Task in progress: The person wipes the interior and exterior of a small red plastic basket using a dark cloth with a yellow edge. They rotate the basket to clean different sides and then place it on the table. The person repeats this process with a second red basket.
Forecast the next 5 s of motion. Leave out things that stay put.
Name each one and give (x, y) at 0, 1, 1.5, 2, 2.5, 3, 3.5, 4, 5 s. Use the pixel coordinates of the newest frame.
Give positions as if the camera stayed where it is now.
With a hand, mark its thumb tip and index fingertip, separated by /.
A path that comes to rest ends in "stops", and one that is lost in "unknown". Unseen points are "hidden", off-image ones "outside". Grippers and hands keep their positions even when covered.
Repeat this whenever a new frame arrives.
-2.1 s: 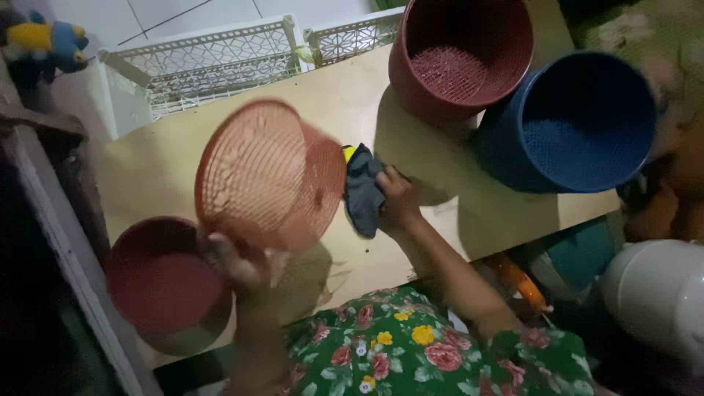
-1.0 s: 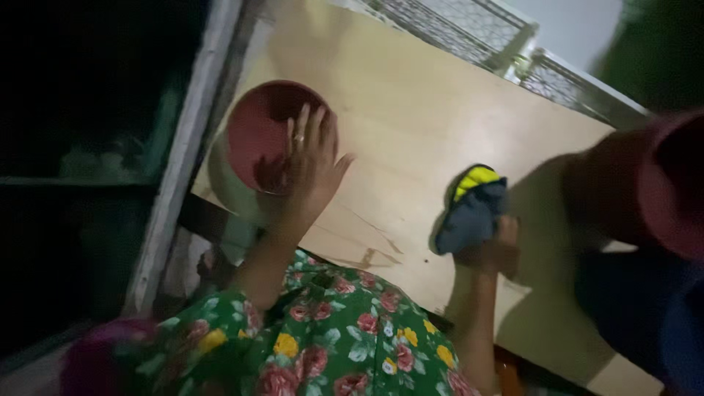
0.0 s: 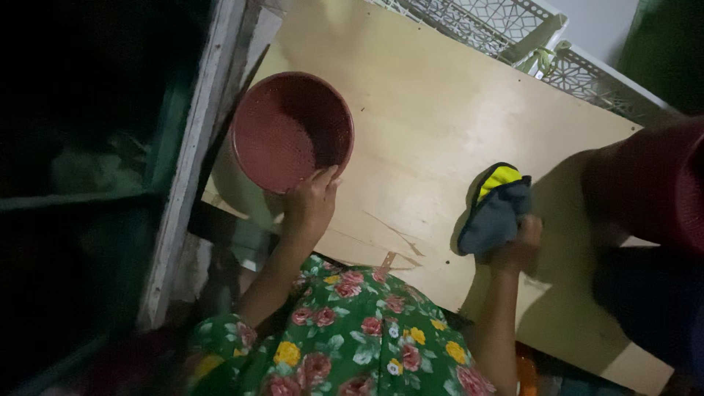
small red plastic mesh basket: (292, 132) (259, 113) (392, 134) (437, 138) (435, 185) (456, 180) (439, 181) (440, 176) (444, 183)
dark cloth with yellow edge: (495, 209) (498, 211) (513, 207) (545, 205) (483, 216) (429, 239) (485, 201) (441, 228) (450, 234)
left hand: (338, 180)/(333, 167) (314, 168)/(285, 175) (397, 210)/(402, 196) (393, 164)/(376, 131) (411, 216)/(421, 177) (434, 216)/(416, 166) (425, 221)/(407, 165) (426, 223)/(399, 166) (433, 228)/(407, 162)
right hand: (508, 217)/(515, 220) (507, 216)/(516, 215) (522, 209)/(530, 207) (575, 228)/(584, 228) (435, 193)/(443, 174) (410, 213)/(413, 197) (464, 174)/(472, 170) (409, 217)/(406, 205) (454, 214)/(447, 198)

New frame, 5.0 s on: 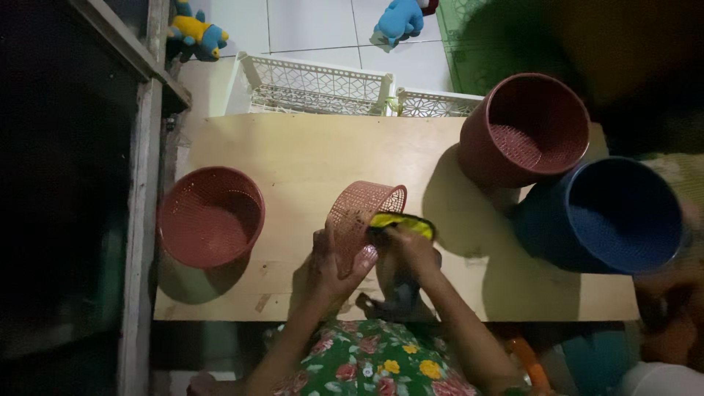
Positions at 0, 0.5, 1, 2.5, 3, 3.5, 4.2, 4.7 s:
small red plastic mesh basket: (364, 220) (370, 218) (363, 213) (373, 195) (363, 213) (384, 203) (370, 209) (380, 192)
dark cloth with yellow edge: (403, 259) (405, 252) (411, 224) (395, 245) (412, 203) (423, 228) (410, 202) (405, 235)
left hand: (372, 261)/(327, 214) (376, 272)/(332, 222) (368, 246)/(323, 194) (378, 252)/(332, 202) (361, 246)/(327, 189) (390, 266)/(380, 227) (375, 238)/(346, 184) (382, 245)/(340, 197)
right hand: (399, 239)/(387, 228) (373, 247)/(373, 242) (414, 217)/(404, 195) (369, 239)/(366, 231) (416, 202)/(413, 189) (387, 222)/(383, 213) (403, 202)/(409, 192) (380, 230)/(375, 215)

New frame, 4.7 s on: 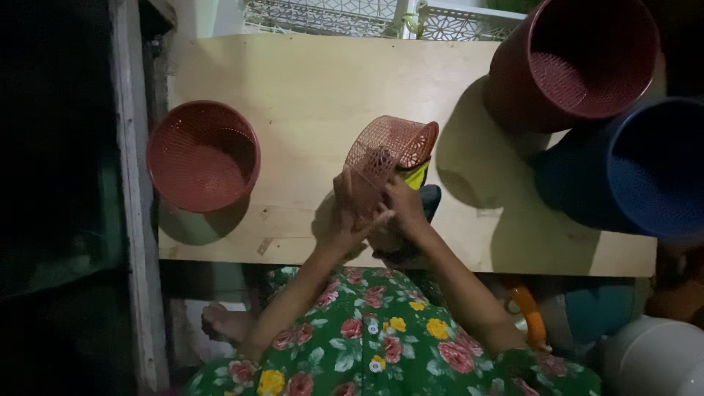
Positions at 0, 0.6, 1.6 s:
small red plastic mesh basket: (388, 160) (386, 165) (370, 179)
dark cloth with yellow edge: (412, 204) (422, 196) (435, 176)
left hand: (388, 217)/(343, 164) (384, 207)/(349, 147) (375, 221)/(346, 161)
right hand: (385, 197)/(380, 181) (394, 186)/(388, 188) (415, 183)/(414, 175)

